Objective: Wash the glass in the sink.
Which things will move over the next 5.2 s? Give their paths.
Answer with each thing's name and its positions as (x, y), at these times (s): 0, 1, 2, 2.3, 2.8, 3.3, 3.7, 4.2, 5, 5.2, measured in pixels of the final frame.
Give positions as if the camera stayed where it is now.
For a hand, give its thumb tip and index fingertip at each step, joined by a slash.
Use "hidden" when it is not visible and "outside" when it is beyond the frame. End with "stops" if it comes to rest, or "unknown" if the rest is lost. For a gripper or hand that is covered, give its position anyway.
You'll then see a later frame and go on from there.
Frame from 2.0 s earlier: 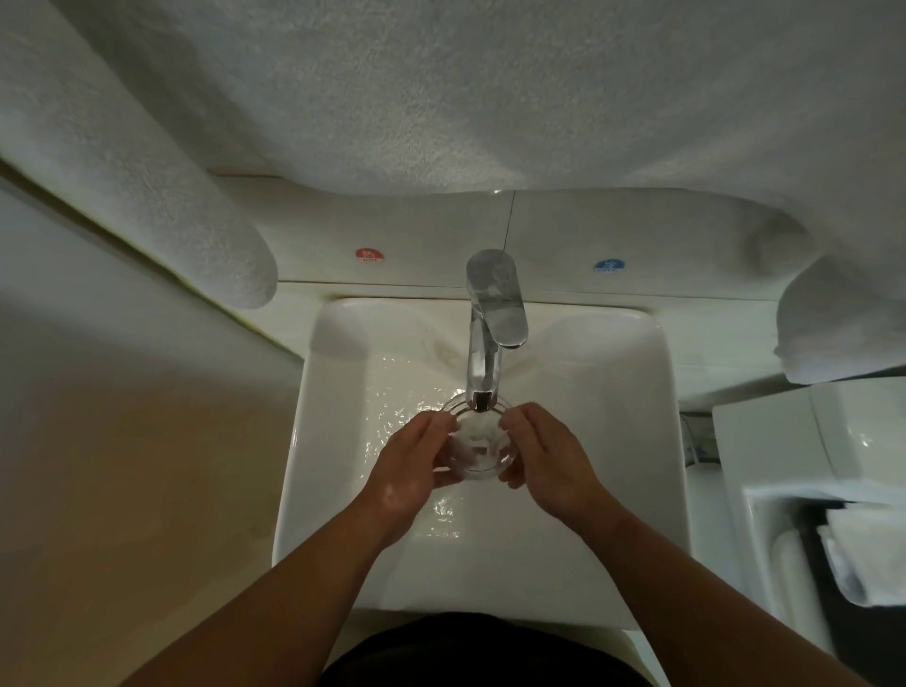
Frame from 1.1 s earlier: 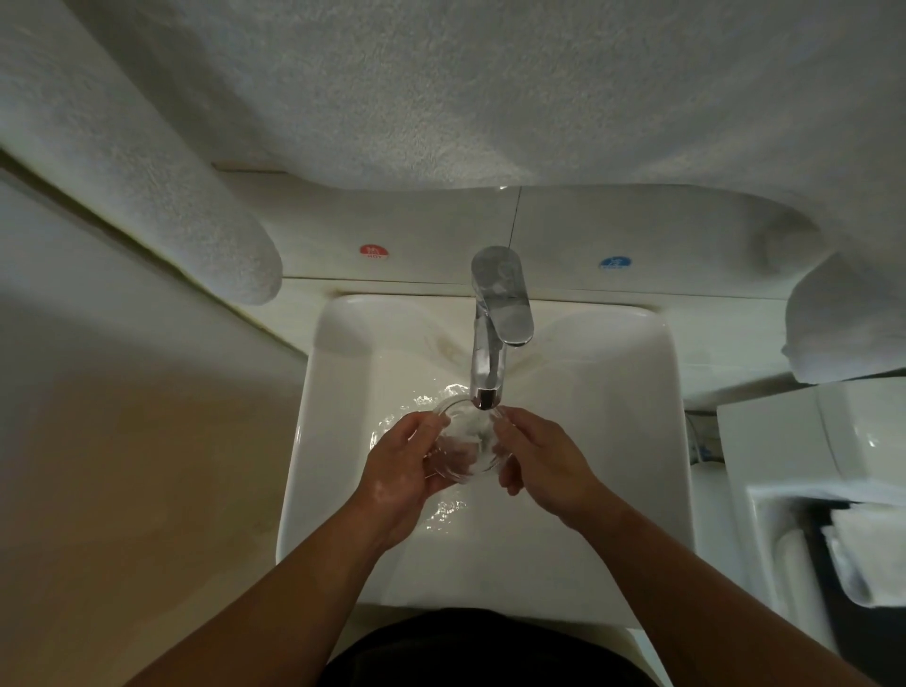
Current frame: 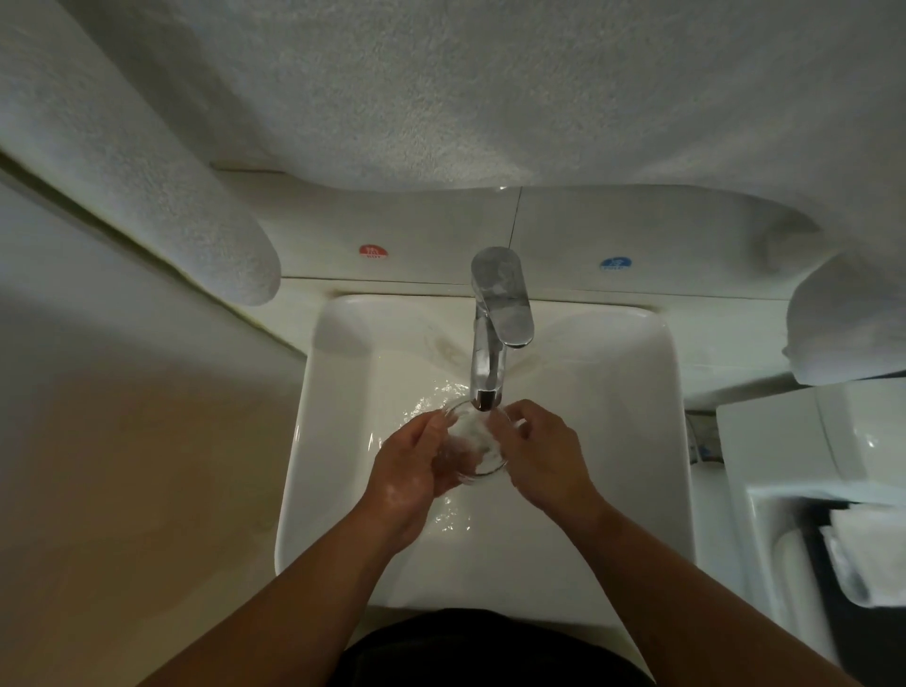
left hand: (443, 416)/(463, 416) (457, 427)/(459, 425) (487, 439)/(465, 398) (470, 425)/(458, 387) (474, 417)/(464, 386) (487, 440)/(457, 401) (464, 425)/(447, 391) (444, 415)/(454, 394) (466, 458)/(459, 410) (463, 441)/(453, 393)
right hand: (489, 405)/(499, 416) (489, 427)/(490, 429) (491, 422)/(485, 410) (497, 406)/(490, 421) (490, 413)/(490, 425) (484, 416)/(480, 424) (483, 406)/(480, 427) (488, 409)/(483, 430) (478, 433)/(484, 422) (491, 417)/(486, 426)

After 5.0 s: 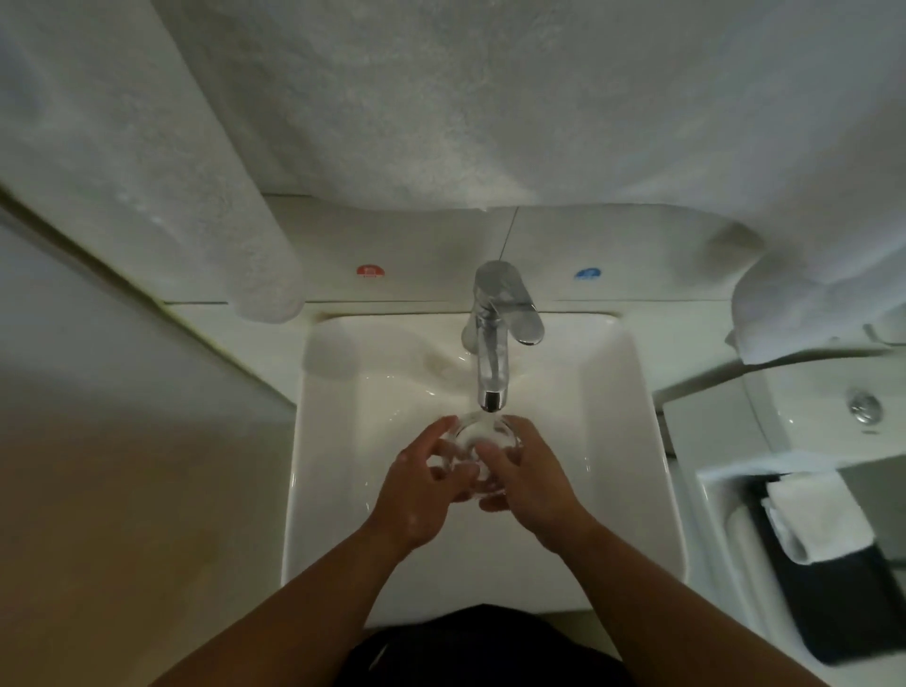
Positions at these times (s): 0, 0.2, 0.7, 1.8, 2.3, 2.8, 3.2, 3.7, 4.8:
small clear glass dish: (480, 448) (473, 447) (480, 445) (526, 452) (490, 447) (474, 446) (468, 442) (478, 439) (477, 448)
left hand: (474, 461)/(461, 418) (470, 445)/(454, 402) (471, 458)/(464, 415) (492, 421)/(489, 428) (472, 427)/(477, 419) (450, 436)/(452, 419) (468, 448)/(458, 404) (471, 433)/(470, 395) (450, 444)/(460, 414)
right hand: (483, 436)/(486, 426) (495, 420)/(487, 431) (506, 395)/(471, 422) (519, 467)/(526, 418) (509, 421)/(499, 404) (502, 415)/(487, 421) (494, 431)/(484, 440) (487, 417)/(486, 443) (504, 425)/(487, 436)

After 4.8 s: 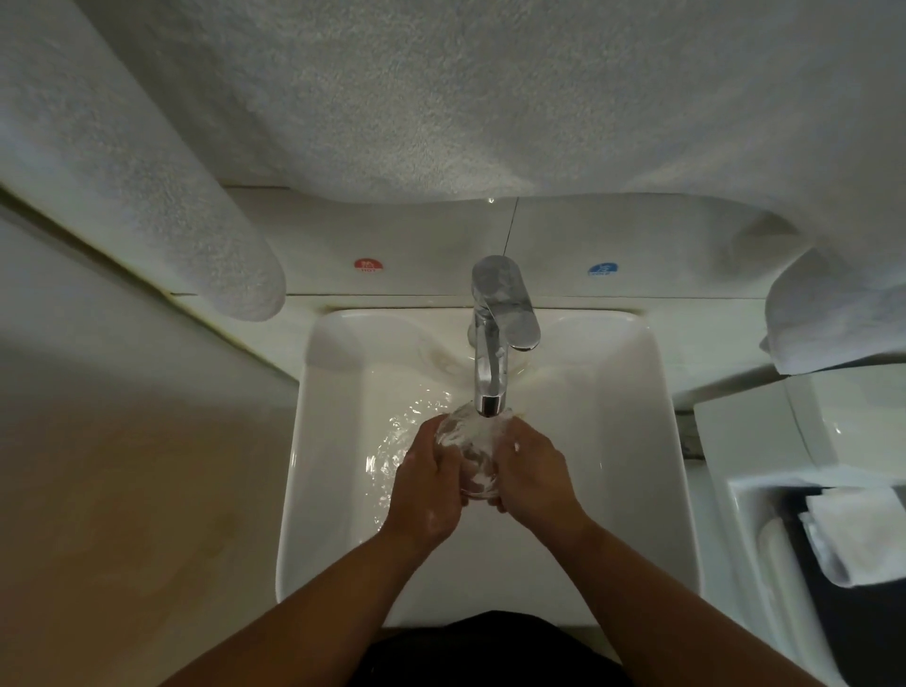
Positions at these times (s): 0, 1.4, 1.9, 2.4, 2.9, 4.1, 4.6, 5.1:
left hand: (448, 446)/(460, 415) (472, 425)/(464, 425) (492, 434)/(484, 397) (482, 434)/(466, 408) (460, 443)/(468, 406) (480, 443)/(475, 408) (468, 406)/(477, 433) (466, 405)/(464, 416)
right hand: (507, 429)/(489, 439) (521, 432)/(507, 410) (522, 422)/(505, 430) (508, 431)/(499, 428) (507, 426)/(498, 431) (503, 423)/(479, 422) (501, 398)/(475, 420) (489, 419)/(481, 407)

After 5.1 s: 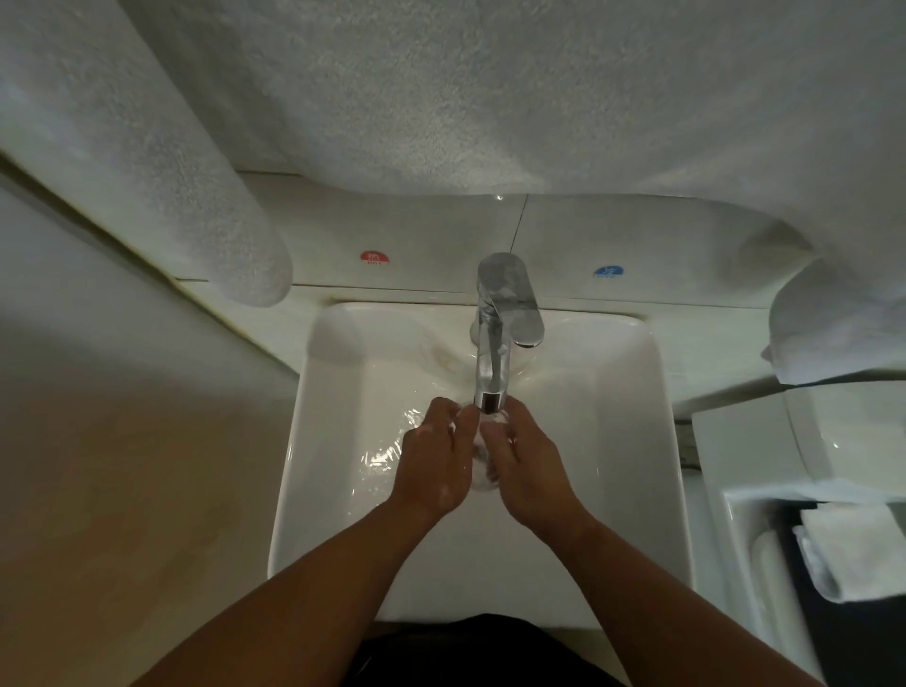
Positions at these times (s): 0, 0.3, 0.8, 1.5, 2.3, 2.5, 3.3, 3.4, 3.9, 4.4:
small clear glass dish: (481, 450) (475, 434) (478, 455) (487, 449) (471, 444) (476, 444) (493, 440) (491, 434) (481, 448) (485, 435)
left hand: (466, 402)/(463, 413) (487, 425)/(468, 393) (463, 416)/(463, 400) (478, 432)/(471, 412) (472, 433)/(449, 406) (478, 443)/(466, 418) (477, 413)/(485, 426) (486, 416)/(490, 406) (466, 428)/(469, 434) (517, 476)/(483, 392)
right hand: (489, 416)/(481, 404) (507, 411)/(485, 405) (483, 408)/(480, 417) (509, 397)/(488, 430) (501, 430)/(485, 423) (490, 423)/(479, 421) (518, 433)/(512, 412) (508, 424)/(505, 409) (510, 426)/(491, 416) (518, 429)/(498, 466)

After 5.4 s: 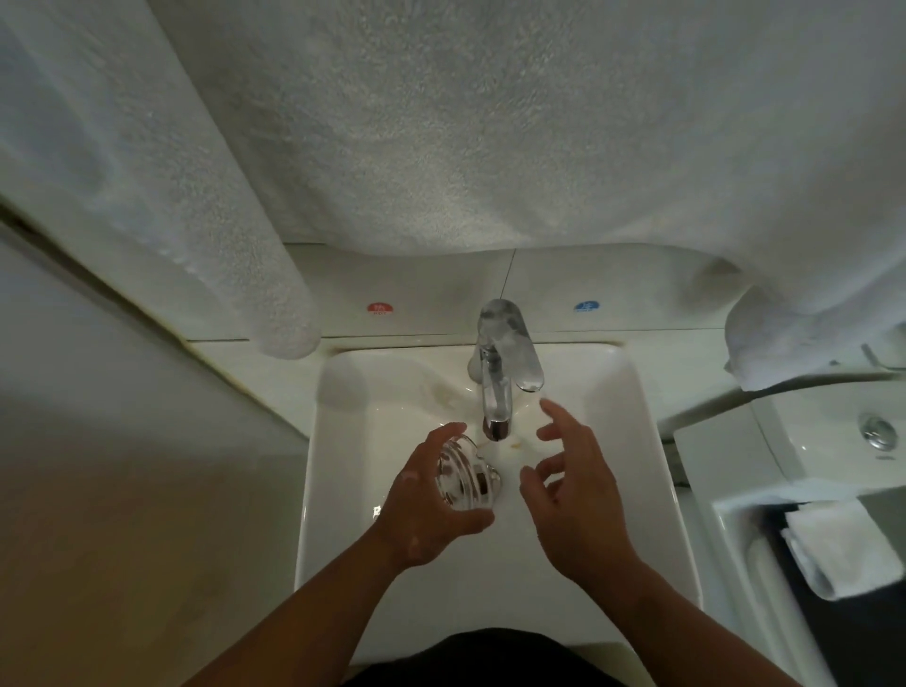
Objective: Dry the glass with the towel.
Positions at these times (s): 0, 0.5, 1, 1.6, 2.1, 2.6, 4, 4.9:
small clear glass dish: (464, 475) (493, 508) (536, 530) (573, 537) (559, 530) (571, 522) outside outside
small white towel: (842, 548) (842, 548) (842, 548) (842, 548) (842, 548) (842, 548) (842, 548) outside
left hand: (495, 517)/(461, 425) (525, 549)/(492, 445) (553, 570)/(541, 466) (590, 578)/(564, 473) (577, 572)/(556, 467) (585, 584)/(573, 470) outside/(898, 567) outside
right hand: (520, 466)/(537, 405) (509, 516)/(511, 495) (577, 548)/(572, 517) (646, 593)/(620, 535) (629, 583)/(611, 530) (625, 569)/(613, 531) outside/(898, 640) outside

